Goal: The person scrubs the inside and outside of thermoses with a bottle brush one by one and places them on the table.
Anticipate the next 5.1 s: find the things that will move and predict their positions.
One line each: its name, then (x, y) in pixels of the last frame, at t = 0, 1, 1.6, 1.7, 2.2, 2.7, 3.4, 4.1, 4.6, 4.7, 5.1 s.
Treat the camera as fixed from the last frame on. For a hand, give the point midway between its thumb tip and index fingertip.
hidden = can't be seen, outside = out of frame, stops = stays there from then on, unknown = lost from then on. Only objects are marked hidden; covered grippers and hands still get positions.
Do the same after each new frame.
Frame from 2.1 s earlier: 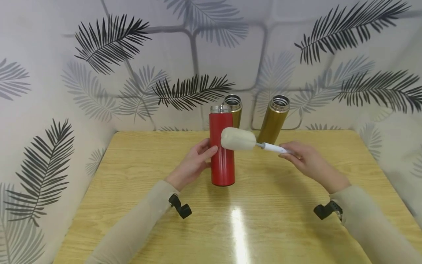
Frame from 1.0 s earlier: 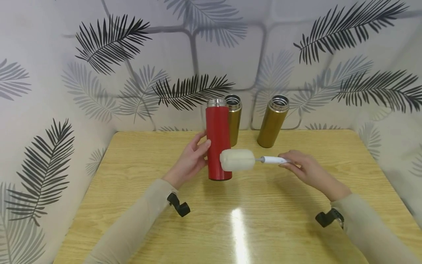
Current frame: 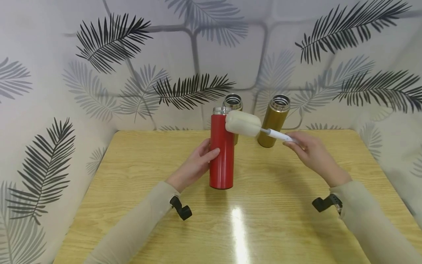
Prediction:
red thermos: (222, 150) (212, 134) (218, 143) (219, 146) (219, 151) (222, 150) (215, 139) (219, 145) (220, 150) stops
white sponge bottle brush: (264, 131) (255, 168) (257, 152) (259, 148) (263, 133) (261, 136) (258, 162) (261, 150) (263, 142) (265, 140) (267, 134)
left hand: (220, 143) (211, 132) (214, 138) (215, 140) (219, 143) (219, 143) (212, 134) (215, 137) (219, 144) stops
right hand: (280, 142) (271, 168) (273, 156) (273, 153) (279, 143) (277, 146) (274, 164) (275, 153) (280, 148) (281, 147) (283, 144)

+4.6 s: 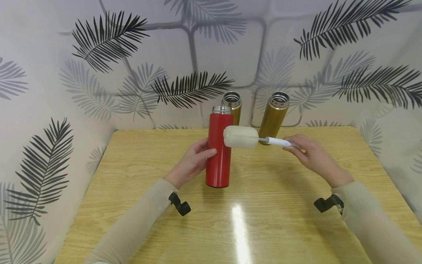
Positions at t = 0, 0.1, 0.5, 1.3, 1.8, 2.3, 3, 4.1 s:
red thermos: (220, 148) (220, 149) (220, 149) (210, 137) (206, 132) (214, 134) (216, 134) (176, 128)
white sponge bottle brush: (262, 139) (264, 137) (266, 132) (261, 162) (258, 168) (246, 161) (249, 158) (269, 166)
left hand: (218, 142) (220, 143) (220, 141) (208, 131) (207, 130) (216, 133) (218, 134) (181, 128)
right hand: (280, 145) (281, 144) (282, 142) (277, 165) (277, 167) (265, 160) (267, 158) (288, 167)

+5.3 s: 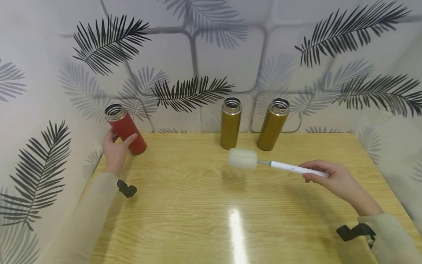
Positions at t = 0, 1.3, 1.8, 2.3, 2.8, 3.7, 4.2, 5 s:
gold thermos: (230, 123) (230, 123) (230, 123) (230, 123) (230, 123) (231, 125) (233, 139) (234, 162)
white sponge bottle brush: (272, 164) (275, 171) (279, 171) (283, 172) (286, 171) (288, 172) (292, 169) (294, 162)
left hand: (136, 128) (173, 147) (200, 144) (215, 130) (224, 125) (231, 122) (233, 135) (235, 157)
right hand: (295, 168) (302, 158) (305, 154) (305, 151) (307, 149) (308, 149) (312, 147) (317, 142)

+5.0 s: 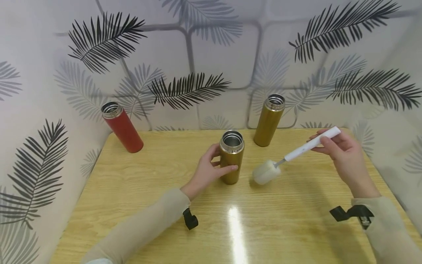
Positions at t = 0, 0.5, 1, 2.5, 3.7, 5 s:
white sponge bottle brush: (290, 156) (304, 125) hidden (249, 122) (249, 132) (246, 137)
right hand: (311, 136) (340, 111) unknown

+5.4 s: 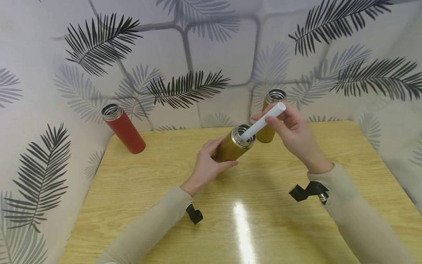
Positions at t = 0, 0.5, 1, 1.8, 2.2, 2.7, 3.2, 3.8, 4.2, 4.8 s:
gold thermos: (232, 147) (232, 147) (232, 147) (231, 148) (229, 148) (219, 143) (228, 146) (231, 146) (231, 146) (224, 136)
white sponge bottle brush: (247, 135) (254, 130) (262, 127) (278, 120) (282, 118) (314, 102) (285, 114) (283, 109) (287, 114) (286, 122)
left hand: (233, 148) (232, 149) (231, 149) (230, 150) (228, 149) (218, 147) (224, 147) (226, 149) (226, 149) (222, 140)
right hand: (260, 117) (274, 106) (285, 103) (308, 93) (316, 93) (355, 82) (325, 98) (314, 97) (316, 102) (313, 106)

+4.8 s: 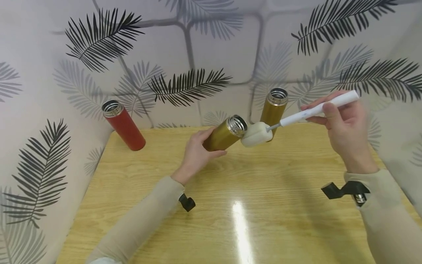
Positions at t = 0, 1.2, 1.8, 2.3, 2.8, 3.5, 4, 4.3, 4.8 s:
gold thermos: (225, 135) (232, 143) (232, 140) (222, 139) (222, 144) stops
white sponge bottle brush: (288, 121) (283, 108) (287, 111) (294, 115) (296, 112) (275, 113) (272, 121) (270, 123) (264, 133)
right hand: (314, 106) (319, 94) (315, 100) (327, 100) (332, 103) (306, 125) (293, 133) (288, 134) (283, 142)

